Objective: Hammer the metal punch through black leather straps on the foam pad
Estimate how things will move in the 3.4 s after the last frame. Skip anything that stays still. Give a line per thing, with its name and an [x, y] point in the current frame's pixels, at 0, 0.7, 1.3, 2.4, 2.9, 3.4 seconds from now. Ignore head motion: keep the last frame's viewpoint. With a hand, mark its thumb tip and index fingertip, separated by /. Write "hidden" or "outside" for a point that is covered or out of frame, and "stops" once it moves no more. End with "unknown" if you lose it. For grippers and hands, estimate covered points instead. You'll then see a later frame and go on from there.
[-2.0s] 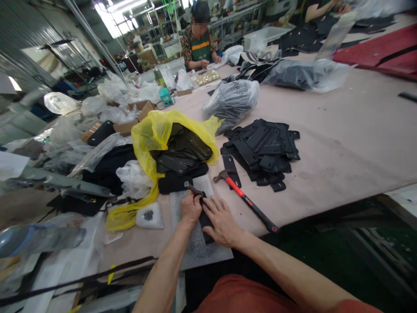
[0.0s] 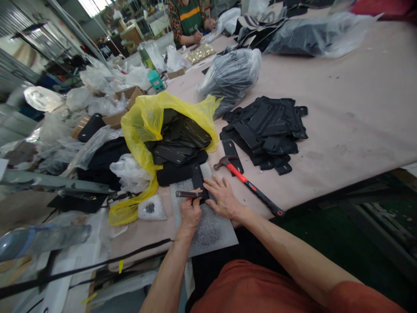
red-handled claw hammer: [248, 183] [245, 182] [242, 189] [243, 183] [241, 188] [241, 188]
metal punch: [189, 194] [197, 193] [197, 191] [197, 191] [193, 191] [182, 195]
right hand: [209, 201]/[203, 185] [241, 186]/[241, 181] [218, 200]/[235, 201] [242, 182]/[244, 190] [207, 201]/[198, 189] [212, 201]/[203, 191]

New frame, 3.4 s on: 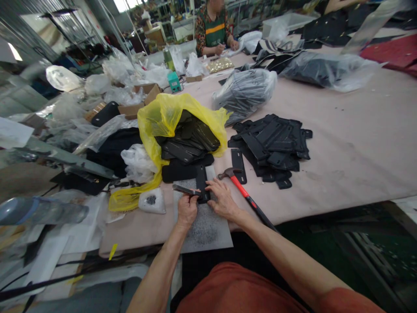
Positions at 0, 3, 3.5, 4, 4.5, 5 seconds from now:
metal punch: [186, 190] hidden [133, 277] [127, 275] [132, 256] [132, 251]
white wax block: [152, 201] [152, 201] [152, 201] [152, 202] [157, 213] [160, 214]
right hand: [213, 202]/[206, 190] [201, 187]/[199, 188] [169, 202]/[170, 203] [154, 215]/[148, 192] [155, 221]/[152, 201] [176, 199]/[170, 196]

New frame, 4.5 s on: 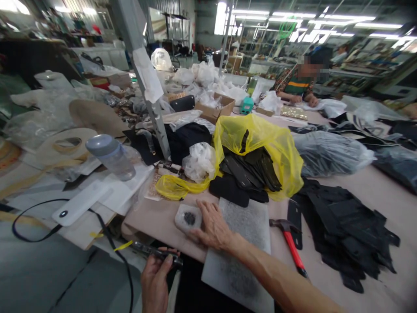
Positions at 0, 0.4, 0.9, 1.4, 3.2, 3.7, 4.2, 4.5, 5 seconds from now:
metal punch: [157, 254] [158, 248] [161, 242] [161, 247] hidden hidden [143, 301] [149, 291] [152, 286]
thin metal rod: hidden hidden hidden hidden hidden hidden [180, 290] [182, 289] [186, 276]
left hand: [172, 255]/[166, 250] [172, 250]/[167, 246] [175, 245]/[169, 240] [174, 250]/[167, 245] unknown
right hand: [194, 230]/[197, 206] [222, 220]/[214, 211] [229, 184]/[227, 171] [238, 173]/[236, 168] unknown

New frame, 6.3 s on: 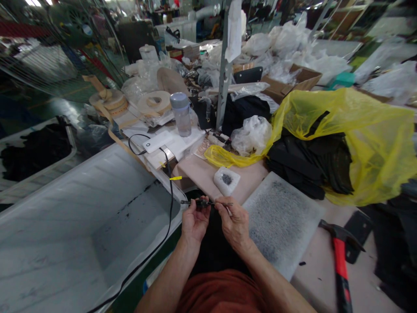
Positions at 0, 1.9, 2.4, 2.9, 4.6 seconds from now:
metal punch: [197, 203] hidden hidden [194, 206] [233, 160]

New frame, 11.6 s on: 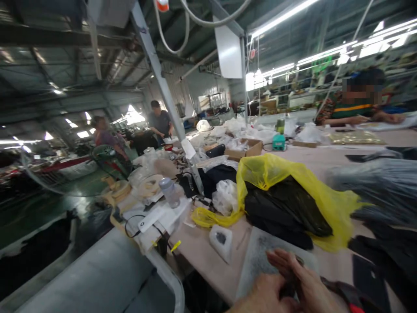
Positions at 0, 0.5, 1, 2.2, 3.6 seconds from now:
metal punch: [290, 283] [269, 270] [252, 260] [245, 249] [245, 251]
black leather strap: [370, 285] [370, 285] [370, 285] [369, 270] hidden

